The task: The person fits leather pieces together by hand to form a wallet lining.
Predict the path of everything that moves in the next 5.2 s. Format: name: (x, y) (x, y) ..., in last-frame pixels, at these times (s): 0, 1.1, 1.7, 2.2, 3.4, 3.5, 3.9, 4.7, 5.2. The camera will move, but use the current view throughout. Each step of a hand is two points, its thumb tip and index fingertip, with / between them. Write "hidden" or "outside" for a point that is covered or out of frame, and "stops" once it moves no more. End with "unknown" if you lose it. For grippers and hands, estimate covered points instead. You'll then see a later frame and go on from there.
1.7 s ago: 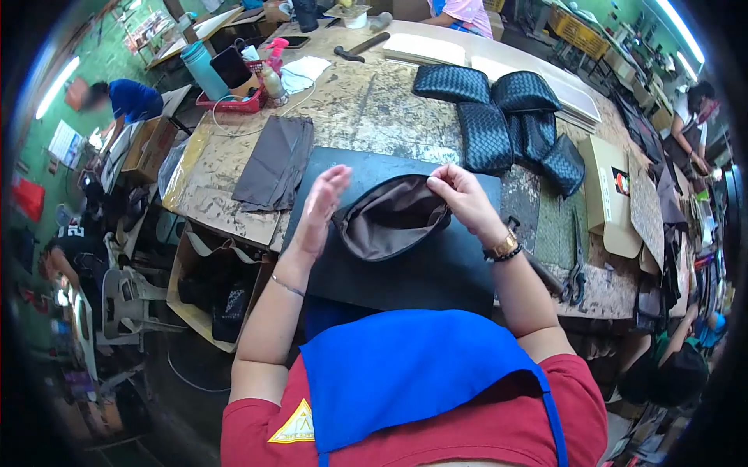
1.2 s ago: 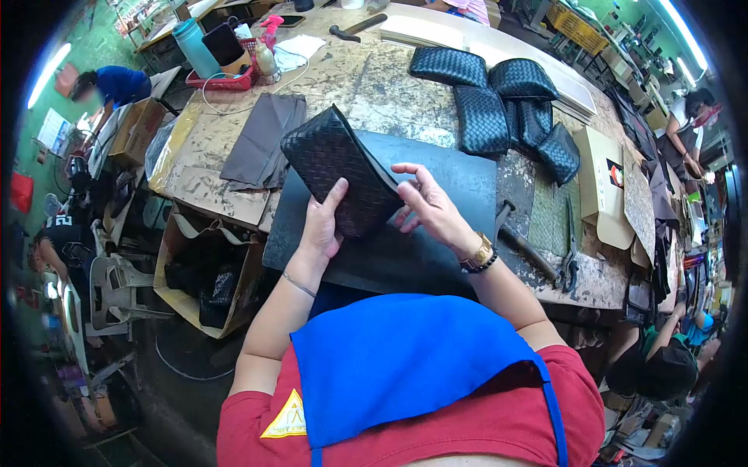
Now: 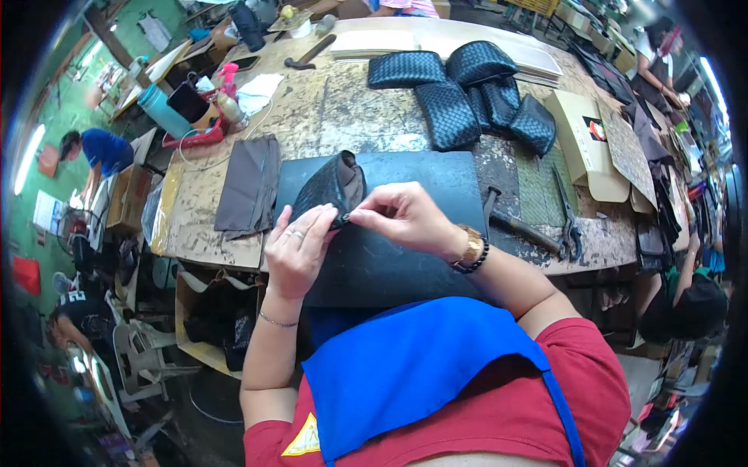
black woven leather pouch: (448, 113) (348, 212) (345, 237) (355, 236) (354, 240) (341, 214) (344, 225) stops
left hand: (333, 226)/(334, 208) (317, 204)/(307, 178) (306, 201)/(308, 202) (314, 211)/(316, 203) (313, 200)/(303, 196) (282, 181)/(280, 179) (249, 202)/(244, 199) (214, 197)/(216, 197) (224, 228)/(209, 215)
right hand: (353, 221)/(355, 221) (341, 281)/(328, 257) (329, 202)/(314, 182) (336, 209)/(330, 207) (331, 195)/(318, 184) (342, 170)/(337, 155) (309, 142)/(307, 129) (244, 222)/(257, 192) (235, 210)/(234, 188)

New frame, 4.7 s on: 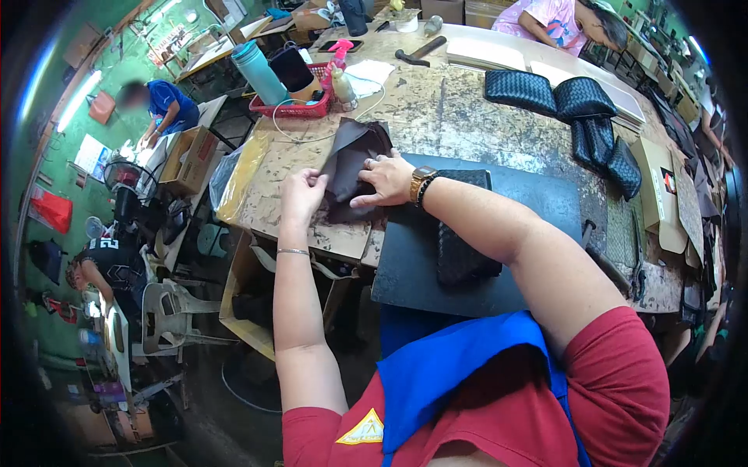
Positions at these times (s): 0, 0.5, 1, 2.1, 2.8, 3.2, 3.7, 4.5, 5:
brown fabric lining piece: (353, 163) (350, 168) (356, 165) (360, 157) (373, 113) (481, 20) (508, 134) (500, 182) (504, 161)
left hand: (319, 174)/(318, 174) (325, 209)/(310, 191) (329, 216)/(299, 195) (368, 207)/(345, 184) (354, 199)/(349, 180) (354, 200)/(338, 183) (550, 213)/(512, 161) (500, 185)/(496, 188) (488, 161)/(482, 163)
right hand: (356, 208)/(368, 179) (346, 192)/(349, 169) (343, 199)/(339, 185) (355, 160)/(365, 156) (398, 104)/(407, 102) outside (531, 123)/(522, 90) (517, 199)/(528, 164) (548, 181)/(537, 171)

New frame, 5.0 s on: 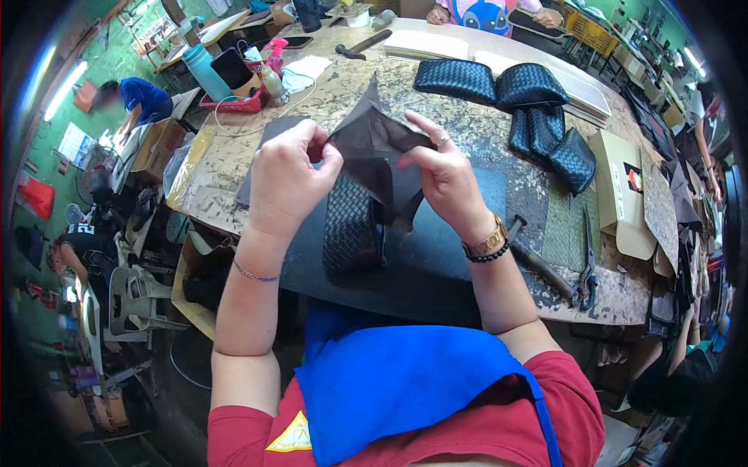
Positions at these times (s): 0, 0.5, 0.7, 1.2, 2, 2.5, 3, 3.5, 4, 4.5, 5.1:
black woven leather pouch: (354, 222) (354, 222) (360, 224) (352, 218) (356, 225) (357, 229) (359, 230) (362, 234) (363, 234) stops
brown fabric lining piece: (376, 146) (445, 128) (441, 137) (364, 105) (338, 208) (354, 227) (358, 226) (361, 231) (361, 230) (363, 231) (367, 233)
left hand: (331, 145)/(325, 148) (404, 148)/(382, 125) (371, 176)/(367, 153) (311, 203)/(311, 182) (331, 208)/(324, 200) (329, 213)/(330, 199) (323, 204)/(329, 200) (335, 206)/(333, 208) (335, 206)/(329, 209) (337, 204)/(331, 206) (339, 202)/(323, 192)
right hand: (426, 164)/(403, 153) (478, 159)/(459, 116) (441, 144)/(437, 129) (382, 76)/(380, 80) (336, 236)/(351, 238) (349, 203)/(349, 193) (356, 200)/(364, 196) (365, 201)/(372, 198) (361, 203)/(372, 199) (362, 201)/(370, 178) (359, 203)/(363, 182)

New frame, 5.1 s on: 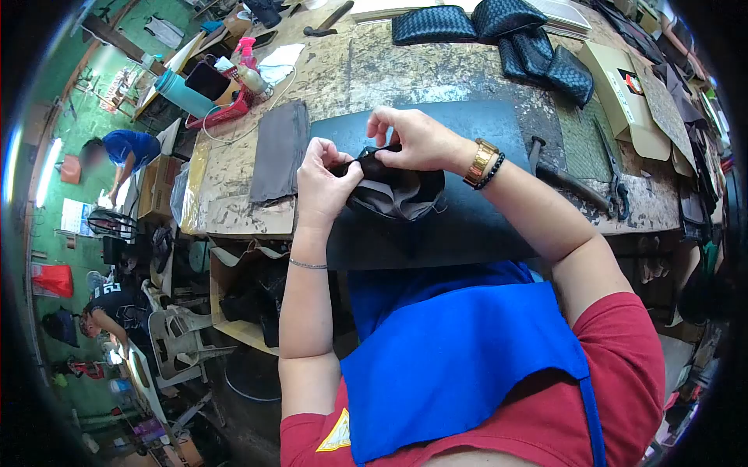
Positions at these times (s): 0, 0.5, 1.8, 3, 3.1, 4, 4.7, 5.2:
black woven leather pouch: (395, 190) (369, 150) (391, 194) (390, 200) (389, 200) (387, 205) stops
brown fabric lining piece: (394, 186) (367, 140) (386, 189) (388, 192) (387, 192) (384, 197) (382, 193) (386, 200)
left hand: (355, 163)/(337, 158) (333, 174)/(312, 150) (374, 188)/(364, 180) (350, 182)/(346, 187) (352, 182)/(347, 187) (345, 176)/(343, 167) (349, 167)/(347, 166) (354, 162)/(351, 163)
right hand: (377, 157)/(375, 136) (407, 130)/(405, 126) (383, 171)/(382, 160) (370, 167)/(372, 159) (370, 167)/(374, 158) (364, 163)/(375, 158) (378, 154)/(386, 149) (380, 155)/(382, 149)

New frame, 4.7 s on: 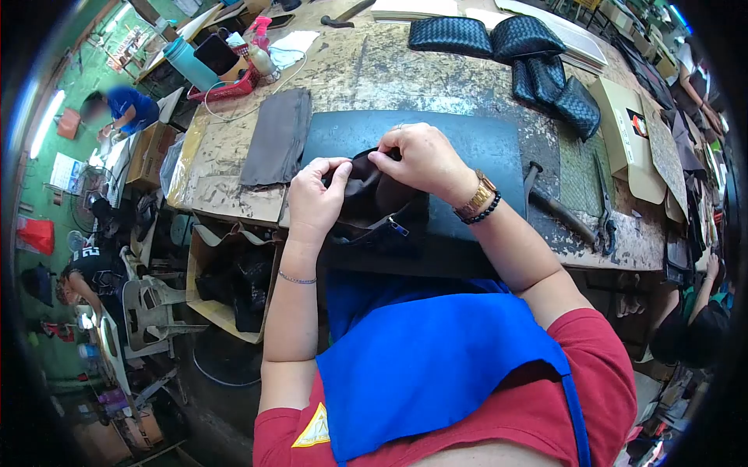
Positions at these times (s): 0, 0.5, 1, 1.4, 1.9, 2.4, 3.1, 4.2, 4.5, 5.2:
black woven leather pouch: (378, 208) (376, 210) (375, 197) (376, 199) (380, 197) (353, 193) (362, 196) (371, 199) (373, 199) (345, 206)
brown fabric lining piece: (375, 196) (378, 204) (378, 190) (379, 190) (384, 187) (353, 189) (364, 188) (374, 192) (375, 193) (344, 195)
left hand: (346, 165)/(344, 163) (352, 162)/(349, 162) (358, 158)/(342, 148) (360, 168)/(348, 168) (361, 157)/(358, 158) (325, 152)/(330, 145) (334, 170)/(336, 172) (345, 171)/(338, 171) (348, 170)/(342, 171) (320, 174)/(323, 168)
right hand: (376, 157)/(386, 153) (379, 159)/(382, 153) (386, 156)/(371, 142) (375, 154)/(373, 142) (380, 147)/(378, 140) (372, 150)/(379, 147) (395, 151)/(400, 150) (384, 155)/(386, 154) (378, 155)/(381, 150) (377, 176)/(381, 180)

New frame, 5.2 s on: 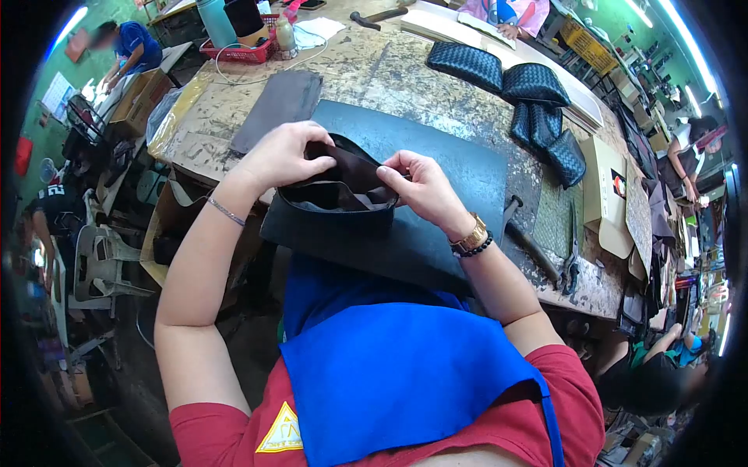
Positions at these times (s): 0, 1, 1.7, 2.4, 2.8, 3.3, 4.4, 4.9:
black woven leather pouch: (339, 193) (340, 200) (347, 201) (350, 206) (350, 207) (346, 212) (356, 209) (360, 212)
brown fabric lining piece: (341, 182) (340, 189) (346, 194) (349, 202) (349, 204) (347, 204) (357, 202) (361, 205)
left hand: (323, 155)/(327, 150) (336, 158)/(328, 156) (338, 161)/(335, 157) (346, 163)/(339, 161) (347, 164)/(343, 159) (331, 168)/(330, 150) (337, 169)/(329, 158) (338, 180)/(338, 170)
right hand: (379, 171)/(380, 177) (374, 173)/(375, 175) (375, 169)/(376, 172) (360, 166)/(364, 164) (359, 168)/(361, 167) (358, 166)/(362, 162) (359, 168)/(363, 166) (361, 172)/(365, 174)

